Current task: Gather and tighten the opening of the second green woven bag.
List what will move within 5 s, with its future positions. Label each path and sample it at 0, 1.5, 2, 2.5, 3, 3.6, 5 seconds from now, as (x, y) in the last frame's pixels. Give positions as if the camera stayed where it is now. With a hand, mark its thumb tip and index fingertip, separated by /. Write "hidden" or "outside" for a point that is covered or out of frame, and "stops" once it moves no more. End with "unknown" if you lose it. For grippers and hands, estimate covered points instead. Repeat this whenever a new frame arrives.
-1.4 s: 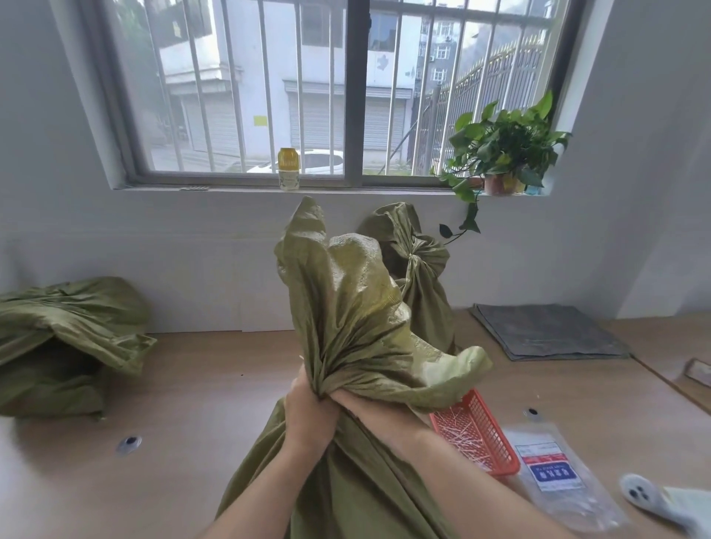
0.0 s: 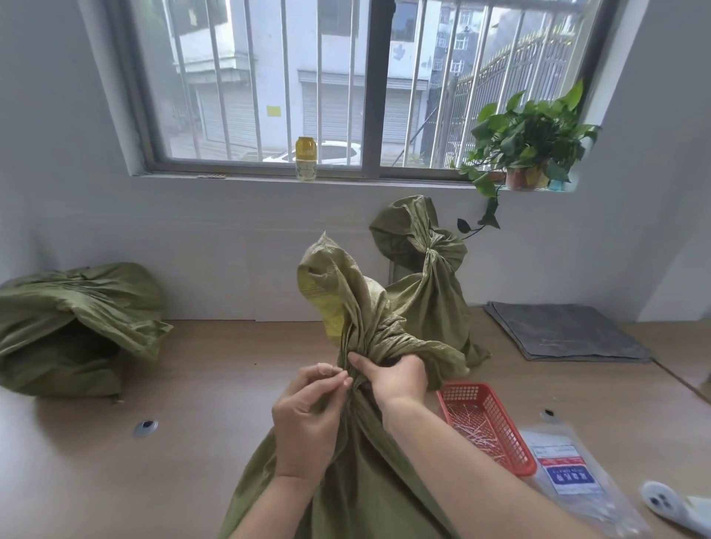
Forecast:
green woven bag: (355, 428) (348, 434) (354, 437) (359, 437) (364, 435) (367, 435) (382, 428)
white zip tie: (348, 379) (349, 385) (356, 381) (358, 379) (362, 375) (362, 376) (377, 371)
left hand: (345, 387)/(346, 375) (345, 398)/(350, 385) (349, 380)/(353, 377) (352, 380)/(355, 380) (357, 376)/(359, 380) (358, 378)/(359, 382) (372, 379)/(371, 377)
right hand: (344, 354)/(366, 358) (350, 379)/(348, 371) (360, 384)/(363, 375) (358, 381)/(359, 371) (364, 380)/(367, 371) (364, 382)/(367, 372) (377, 379)/(375, 367)

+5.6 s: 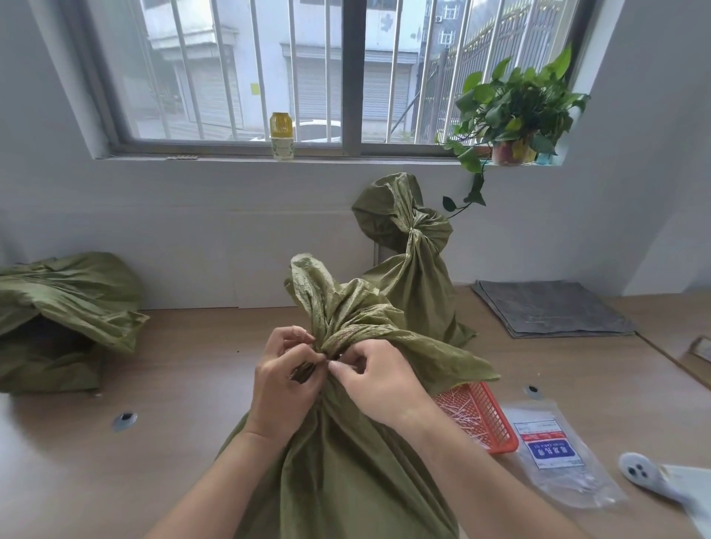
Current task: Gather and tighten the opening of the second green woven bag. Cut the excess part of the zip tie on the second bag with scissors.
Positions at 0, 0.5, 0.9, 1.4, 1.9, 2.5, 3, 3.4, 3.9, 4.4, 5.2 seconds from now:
green woven bag: (339, 428) (337, 425) (337, 430) (332, 432) (321, 427) (296, 396) stops
red-handled scissors: hidden hidden hidden hidden hidden hidden outside outside outside outside (587, 487)
white zip tie: (329, 359) (329, 357) (326, 363) (335, 360) (313, 328) (286, 308) stops
left hand: (324, 365)/(320, 365) (321, 366)/(316, 366) (317, 369)/(311, 370) (319, 374)/(316, 354) (303, 356)/(308, 337) (309, 369)/(323, 352) (414, 417)/(421, 407) (540, 479)/(533, 469) (557, 520)/(552, 517) (535, 527)/(548, 538) (580, 468)/(593, 470)
right hand: (335, 360)/(336, 368) (329, 359)/(342, 375) (327, 365)/(340, 384) (347, 339)/(347, 375) (390, 331)/(360, 358) (393, 352)/(364, 368) (484, 425)/(450, 447) (600, 500)/(563, 517) outside outside (575, 491)/(577, 497)

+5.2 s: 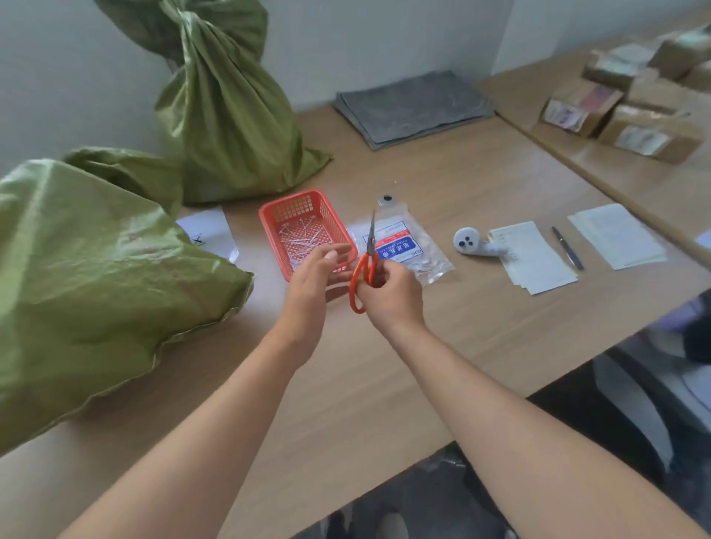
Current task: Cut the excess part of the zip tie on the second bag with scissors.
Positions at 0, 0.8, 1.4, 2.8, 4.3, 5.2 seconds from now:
green woven bag: (100, 278) (100, 278) (100, 278) (68, 275) (68, 326) (94, 325)
red-handled scissors: (367, 270) outside outside (6, 121) outside outside
left hand: (336, 255)/(356, 252) outside outside outside outside outside
right hand: (356, 278)/(360, 282) outside outside outside/(9, 138) outside outside

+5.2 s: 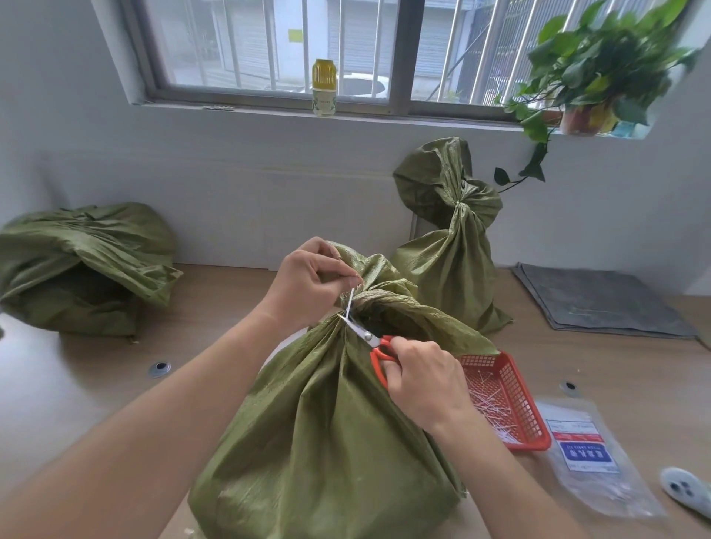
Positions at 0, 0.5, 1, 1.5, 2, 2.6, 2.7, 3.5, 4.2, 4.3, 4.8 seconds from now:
green woven bag: (328, 411) (345, 372) (345, 372) (345, 372) (345, 372) (345, 372) (345, 372) (345, 372) (333, 377) (331, 376) (348, 396)
red-handled scissors: (378, 348) (397, 359) (471, 413) (557, 497) (555, 532) (558, 532) (558, 532) hidden hidden hidden hidden
white zip tie: (349, 303) (367, 302) (453, 343) (543, 386) hidden hidden hidden hidden hidden hidden hidden
left hand: (359, 283)/(359, 275) (371, 280)/(371, 279) (455, 325)/(458, 323) (538, 371)/(541, 371) (514, 389)/(521, 393) (503, 413)/(507, 416) (501, 414)/(506, 417) (368, 299)/(374, 303) (303, 294)/(302, 299) (307, 300)/(294, 304) (336, 332)/(327, 342)
right hand: (382, 352)/(391, 354) (399, 364)/(408, 377) (468, 414)/(480, 443) (563, 512)/(568, 519) outside (561, 537)/outside (563, 538)/outside (425, 334)/(426, 335) (359, 290)/(390, 283) (363, 287)/(388, 286) (351, 331)/(384, 336)

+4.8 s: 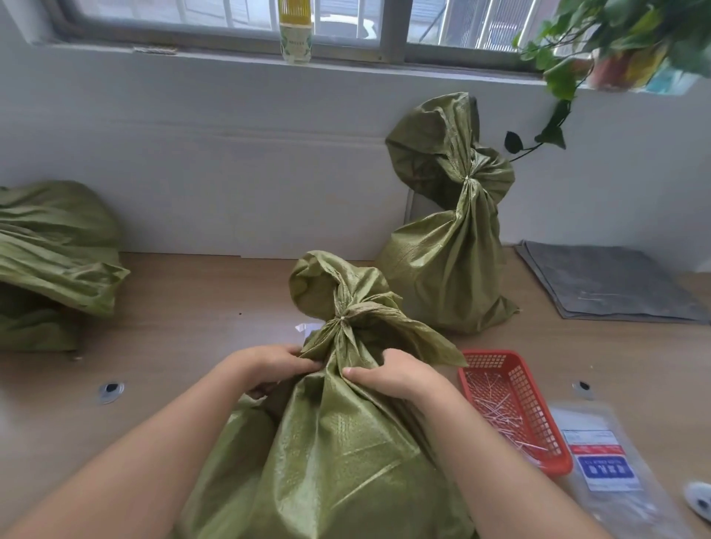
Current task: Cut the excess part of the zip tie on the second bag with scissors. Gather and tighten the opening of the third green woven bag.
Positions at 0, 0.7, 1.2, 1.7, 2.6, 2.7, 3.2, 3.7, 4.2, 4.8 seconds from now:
green woven bag: (339, 422) (301, 296) (302, 231) (294, 225) (296, 235) stops
left hand: (321, 364)/(309, 373) (240, 238)/(259, 237) (293, 217)/(285, 202) (290, 203)/(283, 192) (107, 297)/(130, 250) outside unknown
right hand: (341, 370)/(382, 362) (312, 252)/(288, 237) (326, 200)/(330, 192) (329, 182)/(333, 196) (296, 254)/(289, 278) (239, 269)/(258, 283) unknown

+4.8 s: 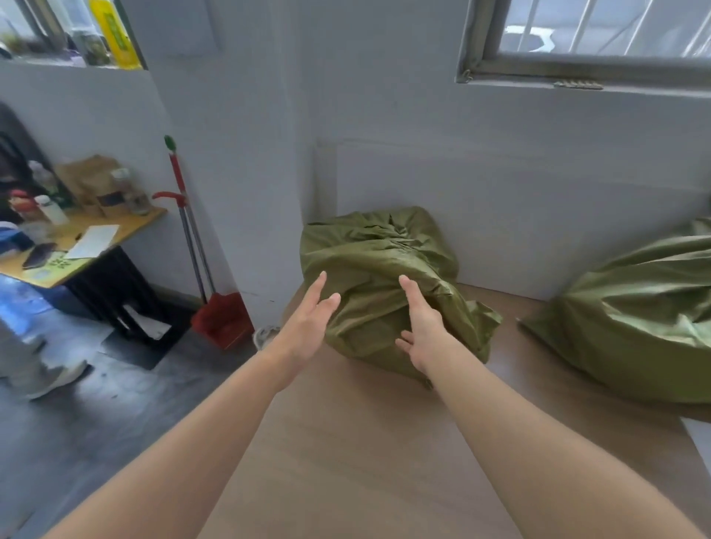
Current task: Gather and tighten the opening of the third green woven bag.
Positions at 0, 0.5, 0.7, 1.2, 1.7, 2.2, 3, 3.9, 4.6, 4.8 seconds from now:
green woven bag: (383, 289) (391, 291) (410, 301) (482, 398) (618, 528) outside outside outside outside outside
left hand: (333, 290)/(322, 268) (304, 277)/(294, 266) (321, 266)/(308, 253) (460, 330)/(430, 306) outside/(687, 454) outside unknown
right hand: (400, 275)/(412, 309) (409, 256)/(402, 257) (449, 251)/(438, 250) (696, 332)/(667, 335) outside unknown

